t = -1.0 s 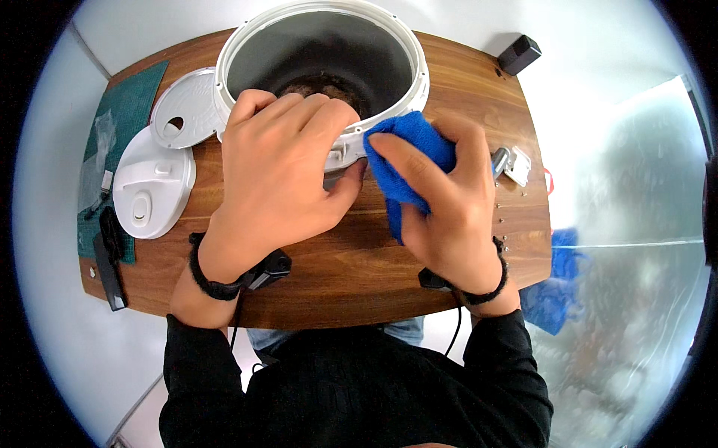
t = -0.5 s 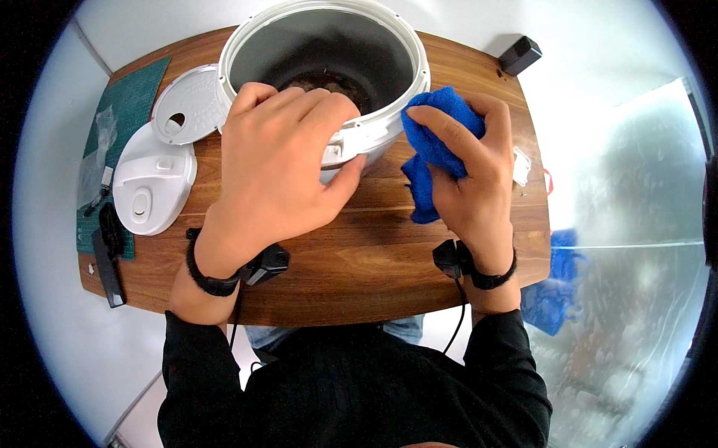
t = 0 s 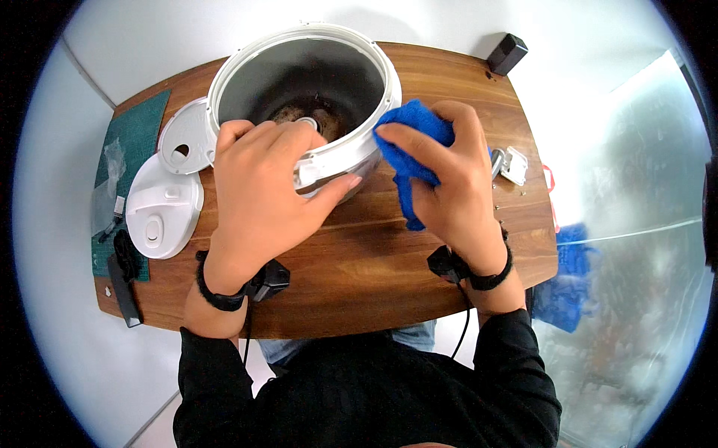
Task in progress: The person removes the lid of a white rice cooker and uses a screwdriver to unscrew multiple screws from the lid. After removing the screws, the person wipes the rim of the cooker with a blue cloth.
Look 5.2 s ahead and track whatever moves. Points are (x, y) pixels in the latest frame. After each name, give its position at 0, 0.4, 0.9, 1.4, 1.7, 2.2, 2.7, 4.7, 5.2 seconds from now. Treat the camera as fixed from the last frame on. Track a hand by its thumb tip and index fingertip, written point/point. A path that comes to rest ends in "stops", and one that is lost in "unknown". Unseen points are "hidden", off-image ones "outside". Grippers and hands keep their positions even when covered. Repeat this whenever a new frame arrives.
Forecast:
blue cloth: (413, 151) (398, 164) (419, 154) (426, 148) (417, 152) (430, 148) (426, 163) (434, 162) (437, 152)
left hand: (346, 182)/(316, 158) (337, 180)/(305, 157) (336, 180)/(303, 164) (336, 180)/(293, 172) (335, 181)/(294, 170) (336, 176)/(306, 162) (335, 179)/(306, 161) (330, 189)/(313, 159) (349, 180)/(320, 162)
right hand: (412, 165)/(388, 131) (404, 184)/(368, 153) (417, 166)/(397, 130) (421, 158)/(400, 124) (414, 168)/(392, 136) (430, 157)/(404, 122) (427, 173)/(403, 136) (428, 172)/(408, 127) (431, 156)/(415, 110)

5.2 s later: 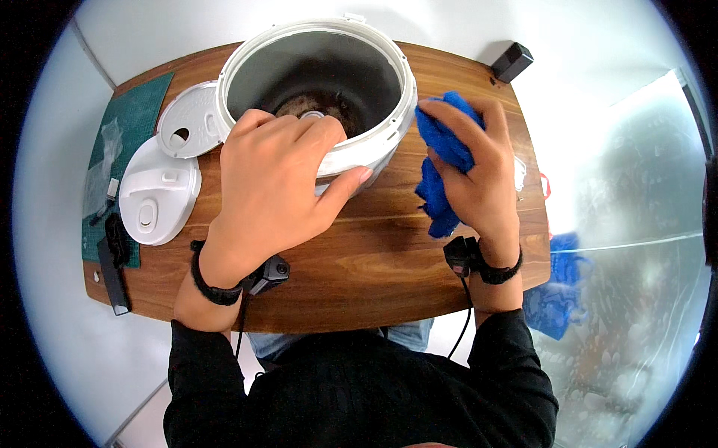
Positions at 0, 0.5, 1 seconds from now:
blue cloth: (447, 151) (410, 163) (420, 161)
left hand: (358, 173)/(331, 152) (354, 173)/(331, 153) (315, 185)/(292, 149)
right hand: (439, 155)/(429, 108) (407, 176)/(388, 132) (418, 164)/(399, 121)

